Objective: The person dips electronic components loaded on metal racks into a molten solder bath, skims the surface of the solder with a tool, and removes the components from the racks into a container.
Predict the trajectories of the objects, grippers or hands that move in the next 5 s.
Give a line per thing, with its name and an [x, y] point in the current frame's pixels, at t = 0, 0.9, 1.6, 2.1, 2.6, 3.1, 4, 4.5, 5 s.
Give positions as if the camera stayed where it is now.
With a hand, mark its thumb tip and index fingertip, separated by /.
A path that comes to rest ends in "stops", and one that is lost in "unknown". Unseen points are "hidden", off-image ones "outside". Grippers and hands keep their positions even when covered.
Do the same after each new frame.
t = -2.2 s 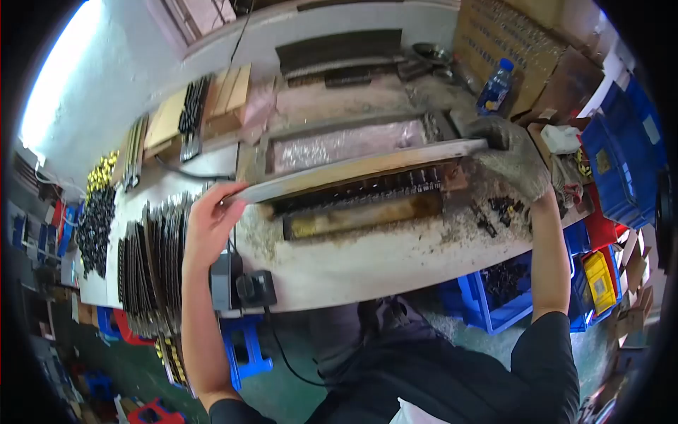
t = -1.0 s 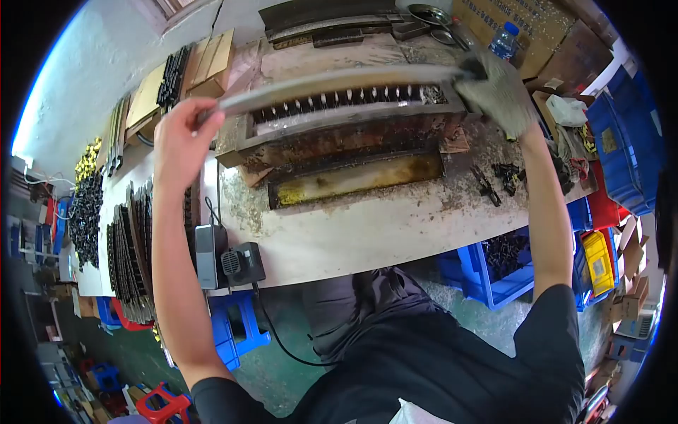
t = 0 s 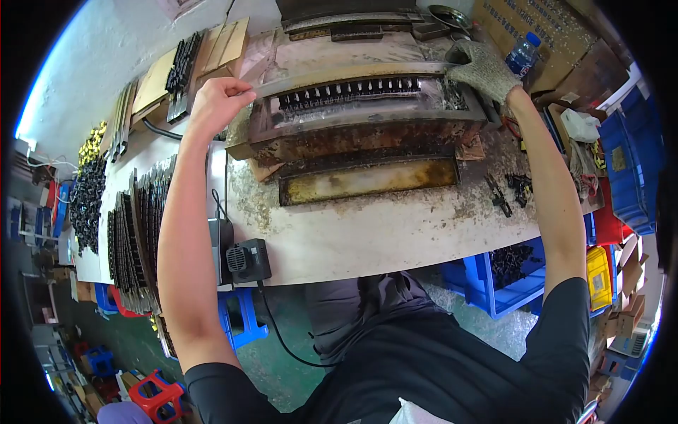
metal rack of black components: [350, 82] [353, 81] [351, 78] [350, 36] [354, 76] [363, 101] [384, 104] [356, 114] [305, 129]
left hand: [252, 95]/[245, 90] [252, 96]/[245, 90] [253, 91]/[246, 86] [214, 56]/[216, 56] [171, 113]/[198, 119] [168, 138]/[186, 150] [173, 138]/[187, 149] [173, 145]/[204, 157] [142, 184]/[173, 193]
right hand: [452, 73]/[452, 53] [450, 74]/[452, 55] [451, 69]/[453, 53] [478, 39]/[473, 31] [528, 58]/[510, 63] [540, 83]/[525, 86] [536, 103]/[520, 105] [534, 89]/[518, 86] [520, 72]/[502, 77]

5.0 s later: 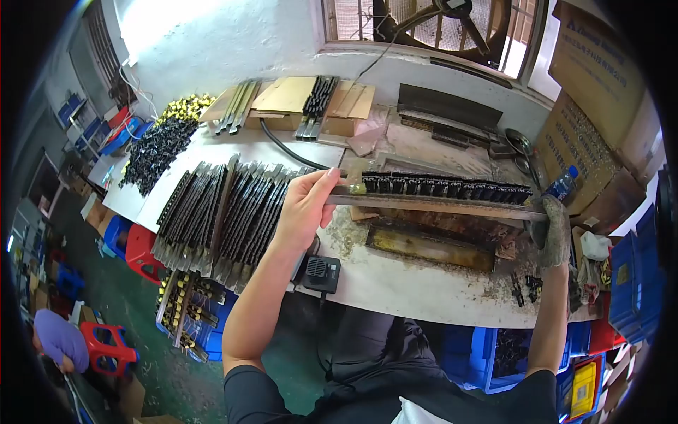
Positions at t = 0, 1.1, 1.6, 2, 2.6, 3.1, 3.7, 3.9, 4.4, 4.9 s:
metal rack of black components: [440, 195] [376, 284] [408, 298] [393, 277] [322, 121] [330, 111] [323, 105] [326, 103] [318, 103] [318, 103]
left hand: [333, 169]/[347, 188] [287, 247]/[298, 260] [325, 261]/[332, 273] [269, 252]/[279, 257] [285, 148]/[293, 147] [320, 136]/[303, 148] [319, 128]/[313, 140] [324, 134]/[312, 145] [308, 122]/[307, 138] [312, 130]/[306, 143]
right hand: [550, 196]/[539, 198] [342, 266]/[316, 235] [369, 276]/[359, 272] [549, 262]/[549, 250] [544, 273]/[543, 263] [465, 292]/[464, 276] [388, 299]/[388, 287] [392, 296]/[394, 288] [394, 295]/[396, 286] [393, 301]/[391, 297]

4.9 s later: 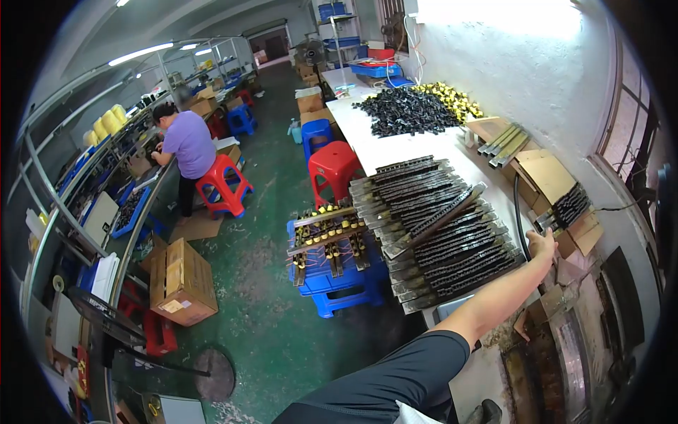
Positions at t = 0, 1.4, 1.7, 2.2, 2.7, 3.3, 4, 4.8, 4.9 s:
pair of metal component racks: [563, 206] hidden hidden hidden hidden hidden hidden outside outside
left hand: [549, 228]/[536, 233] [543, 400]/[547, 400] outside outside unknown

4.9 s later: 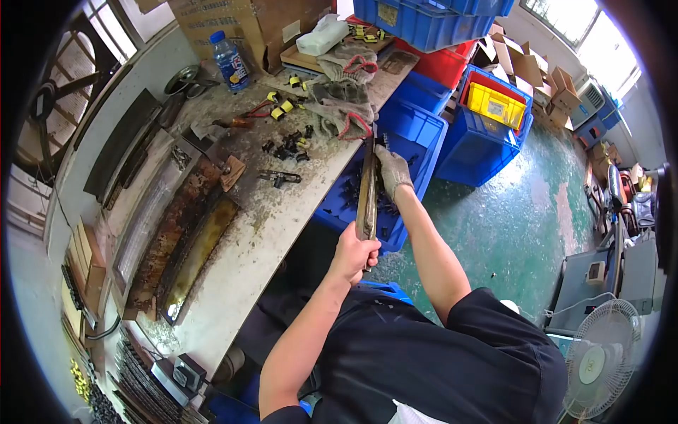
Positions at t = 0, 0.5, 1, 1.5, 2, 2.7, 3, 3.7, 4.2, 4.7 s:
pair of metal component racks: [369, 189] [358, 209] [358, 219] [335, 274] [69, 283] [70, 316] [74, 321] stops
pair of metal component racks: [73, 291] [73, 291] [73, 291] [73, 291] [73, 291] [73, 291] [75, 293] [68, 328] [78, 303] [77, 304]
left hand: [380, 242]/[375, 227] [364, 261]/[358, 247] [366, 263]/[361, 260] [312, 341]/[321, 306] [79, 371]/[79, 366] [73, 331]/[71, 338] [95, 308]/[92, 315] [125, 392]/[115, 391] [146, 371]/[123, 371] [158, 369]/[126, 350]
right hand: [378, 148]/[378, 158] [395, 138]/[403, 143] [402, 136]/[402, 143] [415, 127]/[403, 125] [219, 107]/[206, 110] [207, 160]/[205, 155] [180, 178]/[176, 179] [70, 317]/[80, 309] [66, 287]/[68, 321] [58, 276]/[62, 316]

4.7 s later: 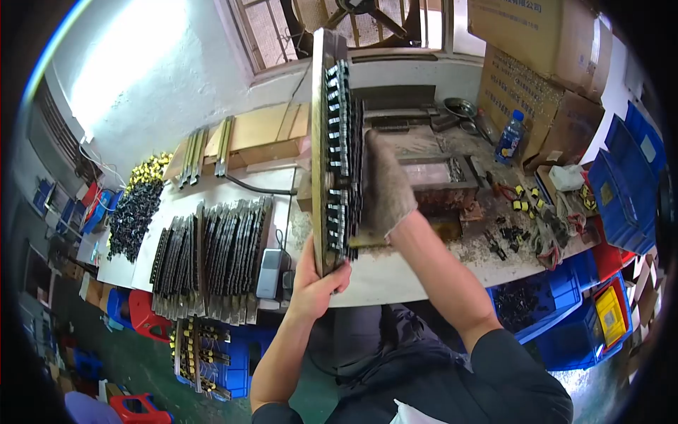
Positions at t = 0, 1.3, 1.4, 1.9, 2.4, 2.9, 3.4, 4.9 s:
pair of metal component racks: [335, 157] [566, 283] [565, 281] [557, 279] [553, 292] [545, 301] [548, 303] [230, 143]
left hand: [349, 269]/[334, 229] [533, 327]/[545, 309] [531, 322]/[542, 306] [516, 329]/[528, 306] [517, 331]/[532, 303] [517, 334]/[525, 320] [507, 336]/[525, 309] [228, 160]/[228, 160]
right hand: [370, 130]/[329, 147] [572, 292]/[565, 289] [579, 300]/[572, 298] [561, 291]/[555, 294] [576, 281]/[571, 274] [583, 290]/[576, 292] [581, 277]/[575, 278] [534, 183]/[540, 178]

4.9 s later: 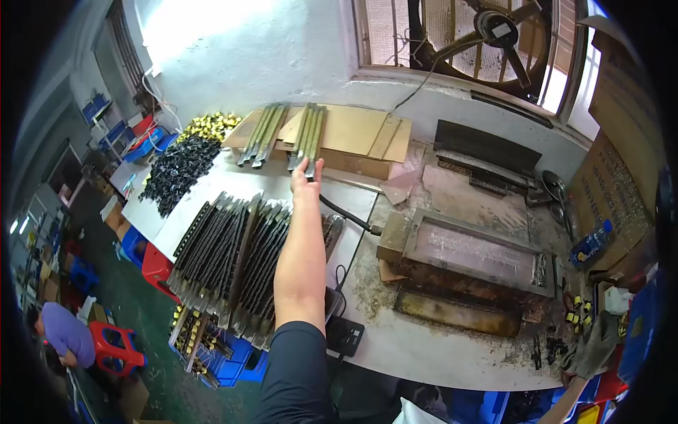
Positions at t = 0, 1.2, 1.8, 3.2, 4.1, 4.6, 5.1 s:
metal skimming scraper: hidden [574, 268] [442, 232] [454, 243] [505, 257] [533, 266] hidden
left hand: [305, 156]/[305, 156] [182, 336]/[175, 327] [208, 345]/[202, 337] outside outside outside outside/[413, 422]
right hand: [599, 318]/[605, 312] [572, 279]/[572, 265] [465, 240]/[470, 230] [475, 243]/[480, 232] [528, 260]/[530, 250] [551, 272]/[555, 261] [559, 293]/[559, 275]

